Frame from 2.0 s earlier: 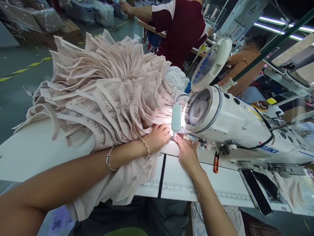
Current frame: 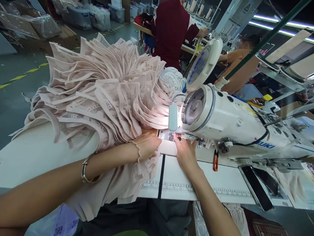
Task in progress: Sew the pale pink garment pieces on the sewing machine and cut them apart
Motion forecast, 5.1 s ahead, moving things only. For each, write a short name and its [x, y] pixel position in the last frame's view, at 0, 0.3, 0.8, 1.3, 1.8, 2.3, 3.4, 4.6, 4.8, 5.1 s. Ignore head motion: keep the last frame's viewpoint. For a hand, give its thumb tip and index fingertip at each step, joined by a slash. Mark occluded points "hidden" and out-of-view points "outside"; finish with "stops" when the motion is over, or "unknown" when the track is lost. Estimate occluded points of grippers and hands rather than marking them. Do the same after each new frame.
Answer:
pale pink garment piece: hidden hidden [158, 154] [157, 137] [156, 136] [152, 138] [153, 139] [161, 137] stops
left hand: [153, 154]/[153, 149] [155, 151]/[157, 146] [157, 138]/[157, 138] [151, 147]/[165, 143] [166, 148]/[165, 151] [167, 147]/[168, 144] [168, 151]/[174, 147] [170, 148]/[174, 144] stops
right hand: [184, 147]/[174, 135] [184, 147]/[174, 134] [182, 144]/[175, 135] [189, 143]/[189, 137] [187, 147]/[185, 147] [186, 145]/[183, 145] [177, 152]/[175, 144] [182, 146]/[173, 137] stops

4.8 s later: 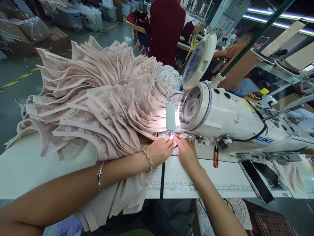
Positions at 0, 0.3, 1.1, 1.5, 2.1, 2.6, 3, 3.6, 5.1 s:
pale pink garment piece: [160, 137] [159, 136] [154, 132] [154, 131] [154, 132] [154, 133] [154, 133] [154, 131] [155, 126]
left hand: [170, 147]/[174, 143] [170, 146]/[174, 142] [167, 142]/[165, 144] [164, 140]/[167, 139] [167, 143]/[170, 144] [169, 144]/[168, 146] [169, 144]/[168, 146] [164, 144]/[170, 143] [166, 140]/[164, 140]
right hand: [182, 145]/[172, 135] [183, 144]/[172, 135] [183, 144]/[172, 138] [180, 145]/[170, 138] [176, 145]/[173, 143] [177, 143]/[175, 147] [180, 149]/[172, 146] [181, 147]/[172, 147] [181, 141]/[174, 134]

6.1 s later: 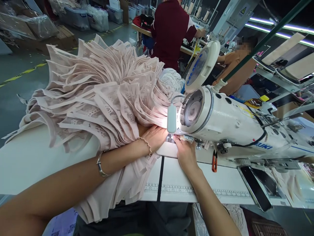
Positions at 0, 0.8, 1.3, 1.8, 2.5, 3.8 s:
pale pink garment piece: hidden hidden hidden hidden [154, 135] [150, 145]
left hand: [167, 136]/[168, 134] [167, 134]/[165, 136] [164, 129]/[165, 131] [164, 137]/[164, 136] [156, 154]/[160, 155] [158, 139]/[162, 138]
right hand: [183, 146]/[173, 137] [183, 148]/[173, 135] [181, 145]/[172, 136] [175, 143]/[171, 136] [171, 150]/[170, 148] [182, 148]/[178, 143]

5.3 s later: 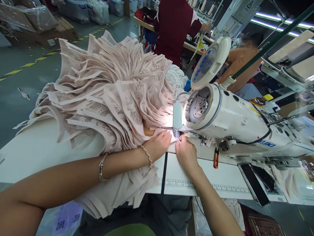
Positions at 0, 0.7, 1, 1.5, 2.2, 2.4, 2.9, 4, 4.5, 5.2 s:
left hand: [166, 141]/[172, 137] [172, 150]/[176, 145] [171, 144]/[172, 142] [174, 147]/[176, 144] [175, 146]/[177, 142] [174, 145]/[177, 142] [174, 143]/[175, 140] [169, 139]/[172, 138] [170, 141]/[174, 142] [172, 143]/[170, 145]
right hand: [179, 140]/[179, 140] [177, 148]/[177, 143] [176, 148]/[174, 140] [180, 143]/[174, 135] [185, 144]/[175, 134] [184, 143]/[175, 134] [185, 143]/[175, 133] [182, 143]/[176, 139] [178, 143]/[176, 143] [180, 143]/[177, 145]

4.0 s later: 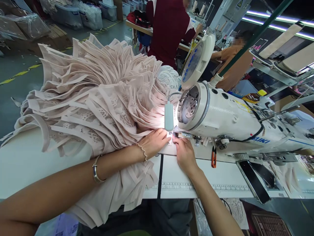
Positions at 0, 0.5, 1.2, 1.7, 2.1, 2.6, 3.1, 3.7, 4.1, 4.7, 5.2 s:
pale pink garment piece: [150, 132] [151, 134] [150, 134] [150, 135] [150, 134] [150, 134] [149, 132] [150, 131] [151, 129] [150, 126] [153, 122]
left hand: [164, 141]/[167, 140] [165, 142]/[169, 143] [167, 144]/[166, 146] [168, 142]/[164, 146] [167, 142]/[163, 146] [168, 143]/[164, 146] [162, 143]/[166, 143] [162, 142]/[167, 141] [165, 141]/[166, 140] [166, 142]/[164, 136] [165, 134]/[165, 133]
right hand: [178, 144]/[172, 141] [174, 144]/[172, 144] [176, 144]/[173, 147] [179, 146]/[172, 145] [179, 146]/[172, 146] [179, 149]/[171, 145] [179, 147]/[169, 147] [180, 148]/[169, 145] [179, 146]/[169, 140] [180, 145]/[170, 136] [180, 138]/[172, 135]

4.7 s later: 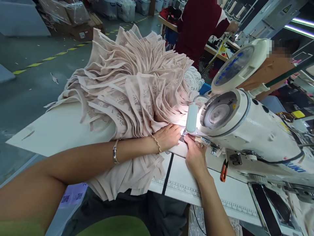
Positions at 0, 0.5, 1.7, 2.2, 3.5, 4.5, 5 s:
pale pink garment piece: [165, 123] [169, 120] [171, 120] [171, 121] hidden hidden hidden
pale pink garment piece: hidden hidden hidden hidden [167, 133] [167, 126] [165, 126]
left hand: [178, 142]/[177, 136] [179, 135]/[179, 134] [179, 137]/[181, 130] [178, 137]/[180, 131] [151, 176]/[140, 173] [178, 146]/[174, 151] [172, 138]/[174, 140]
right hand: [191, 149]/[182, 137] [192, 142]/[185, 137] [192, 148]/[184, 136] [192, 148]/[184, 135] [182, 149]/[187, 154] [207, 147]/[203, 148] [192, 153]/[188, 153]

